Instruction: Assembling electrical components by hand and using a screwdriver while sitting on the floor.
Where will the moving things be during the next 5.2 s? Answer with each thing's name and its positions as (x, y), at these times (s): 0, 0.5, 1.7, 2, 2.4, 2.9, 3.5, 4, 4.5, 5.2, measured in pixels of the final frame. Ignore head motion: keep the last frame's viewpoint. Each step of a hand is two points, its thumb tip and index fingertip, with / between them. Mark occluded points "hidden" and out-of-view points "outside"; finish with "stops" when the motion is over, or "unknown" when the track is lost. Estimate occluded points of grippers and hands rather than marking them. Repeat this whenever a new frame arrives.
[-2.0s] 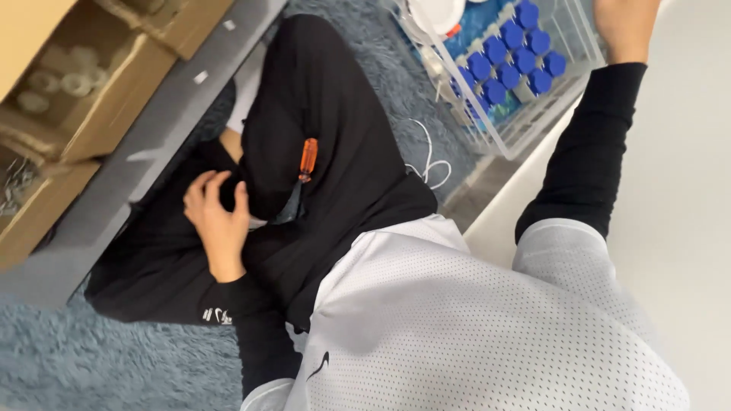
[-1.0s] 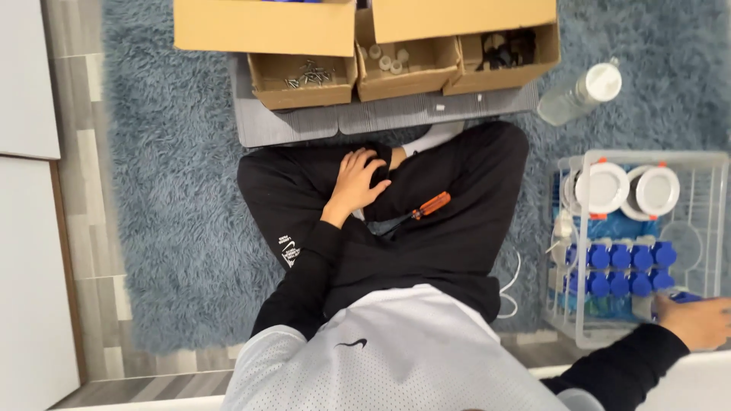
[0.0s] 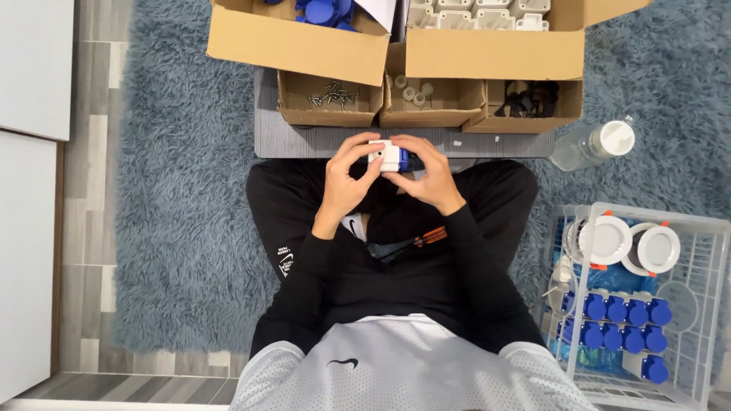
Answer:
orange-handled screwdriver: (418, 241) (418, 241) (418, 241) (418, 241) (418, 241) (418, 241) (418, 241) (421, 243) (448, 234) (485, 183)
small white plastic gland nut: (378, 153) (377, 154) (376, 148) (374, 152) (391, 129) (414, 96) hidden hidden hidden hidden
left hand: (382, 159)/(384, 145) (380, 157)/(390, 141) (402, 149)/(380, 142) (377, 155)/(388, 141) (385, 142)/(386, 135) (414, 110)/(412, 105) (408, 161)/(409, 143) (406, 164)/(409, 146) (403, 168)/(409, 148) (398, 170)/(405, 146)
right hand: (384, 173)/(392, 143) (384, 170)/(392, 141) (383, 168)/(393, 140) (383, 167)/(393, 139) (382, 166)/(393, 138) (381, 170)/(394, 137) (406, 194)/(414, 157) (434, 244)/(434, 240) (463, 240)/(459, 231) (521, 188)/(520, 181)

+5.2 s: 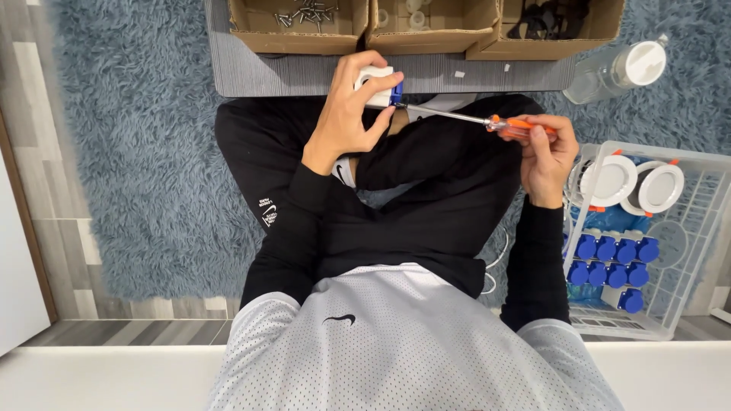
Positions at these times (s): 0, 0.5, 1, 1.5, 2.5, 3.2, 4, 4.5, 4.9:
right hand: (536, 129)/(535, 120) (542, 118)/(536, 111) (530, 119)/(520, 117) (527, 116)/(509, 116) (512, 127)/(527, 117) (516, 124)/(516, 109) (513, 124)/(516, 112) (517, 120)/(520, 103) (527, 110)/(513, 107)

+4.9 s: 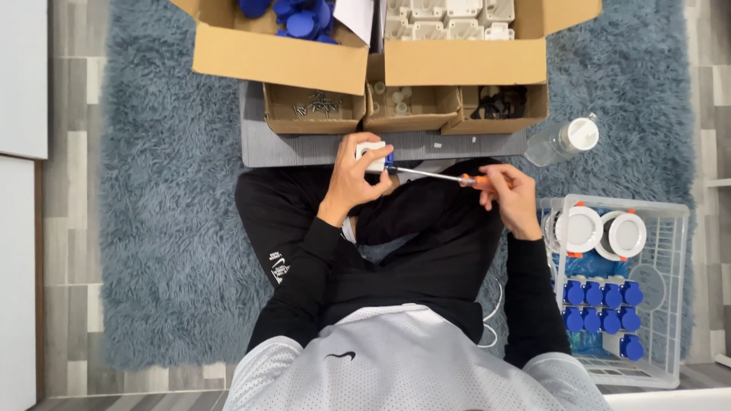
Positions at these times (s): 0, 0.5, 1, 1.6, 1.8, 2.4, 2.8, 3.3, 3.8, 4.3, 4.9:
orange-handled screwdriver: (466, 180) (467, 182) (466, 175) (460, 180) (460, 186) (467, 187) (473, 190) (475, 187) (484, 171) (477, 172) (474, 175)
left hand: (387, 171)/(394, 148) (388, 171)/(395, 147) (387, 172)/(395, 147) (382, 175)/(389, 151) (383, 174)/(389, 151) (388, 169)/(393, 147) (393, 166)/(396, 144) (375, 143)/(379, 142) (320, 109)/(308, 116) (386, 164)/(385, 132) (379, 170)/(389, 154)
right hand: (494, 168)/(483, 167) (501, 169)/(485, 171) (485, 182)/(488, 168) (480, 184)/(475, 172) (477, 191)/(476, 183) (470, 189)/(476, 181) (478, 192)/(485, 184) (496, 194)/(494, 180) (512, 189)/(509, 172) (522, 175)/(515, 168) (522, 173)/(511, 168)

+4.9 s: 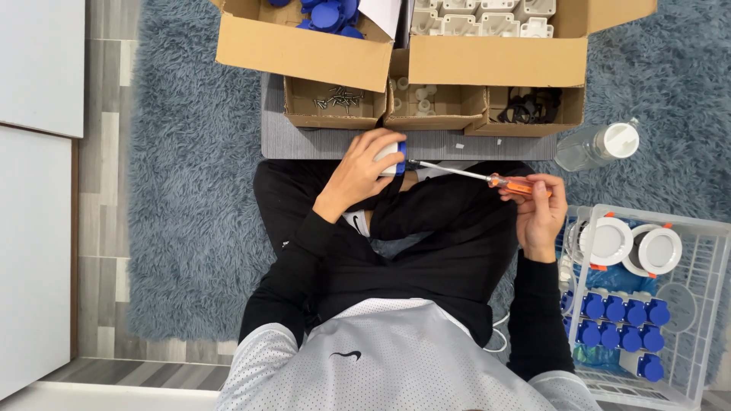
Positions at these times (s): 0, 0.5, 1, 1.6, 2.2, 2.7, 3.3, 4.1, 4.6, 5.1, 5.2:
left hand: (395, 170)/(407, 155) (407, 171)/(403, 162) (405, 168)/(405, 158) (406, 165)/(405, 157) (406, 162)/(405, 157) (407, 161)/(405, 157) (406, 160)/(404, 157) (407, 160)/(404, 156) (403, 169)/(406, 156) stops
right hand: (546, 183)/(535, 176) (538, 180)/(529, 174) (532, 179)/(522, 173) (507, 186)/(508, 176) (506, 185)/(507, 174) stops

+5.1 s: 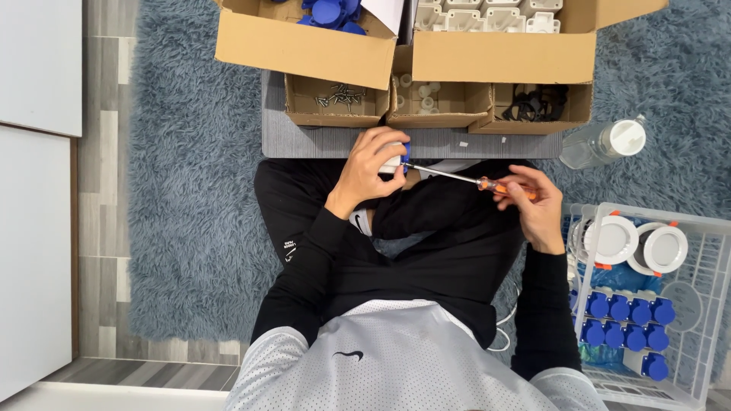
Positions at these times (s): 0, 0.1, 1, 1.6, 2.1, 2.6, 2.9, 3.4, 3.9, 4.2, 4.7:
orange-handled screwdriver: (484, 183) (485, 182) (493, 183) (499, 185) (508, 172) (504, 173) (500, 173) (495, 172) stops
left hand: (402, 166)/(407, 154) (402, 166)/(407, 154) (408, 163)/(410, 152) (345, 98)/(335, 100) (407, 157)/(403, 133) (413, 160)/(412, 131) (411, 163)/(412, 145) (412, 160)/(410, 152) (413, 160)/(415, 151) stops
right hand: (511, 183)/(512, 166) (509, 186)/(514, 167) (514, 190)/(515, 182) (519, 198)/(522, 190) (539, 187)/(543, 175) (548, 181)/(544, 172) (545, 179)/(541, 170) (539, 177)/(535, 168) (538, 171)/(530, 164) (537, 172)/(527, 166) (523, 172)/(518, 167)

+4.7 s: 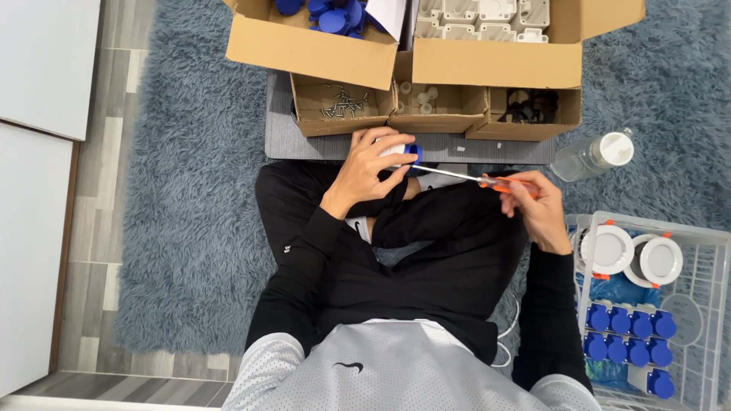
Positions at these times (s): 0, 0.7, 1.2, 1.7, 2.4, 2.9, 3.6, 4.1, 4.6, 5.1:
orange-handled screwdriver: (484, 180) (482, 186) (481, 186) (484, 185) (486, 180) (483, 182) (484, 182) (484, 183) (491, 186) (501, 195)
left hand: (410, 167)/(415, 161) (403, 170)/(415, 161) (402, 169)/(415, 160) (403, 169)/(417, 161) (403, 167)/(415, 159) (404, 167)/(416, 160) (404, 165)/(415, 158) (404, 165)/(414, 158) (408, 161)/(414, 157) (388, 139)/(394, 138)
right hand: (515, 182)/(510, 178) (509, 187)/(510, 175) (515, 181)/(503, 177) (515, 181)/(501, 180) (500, 191)/(504, 177) (503, 188)/(506, 179) (505, 188)/(510, 172) (500, 191)/(503, 181) (502, 195)/(508, 181) (517, 203)/(517, 192)

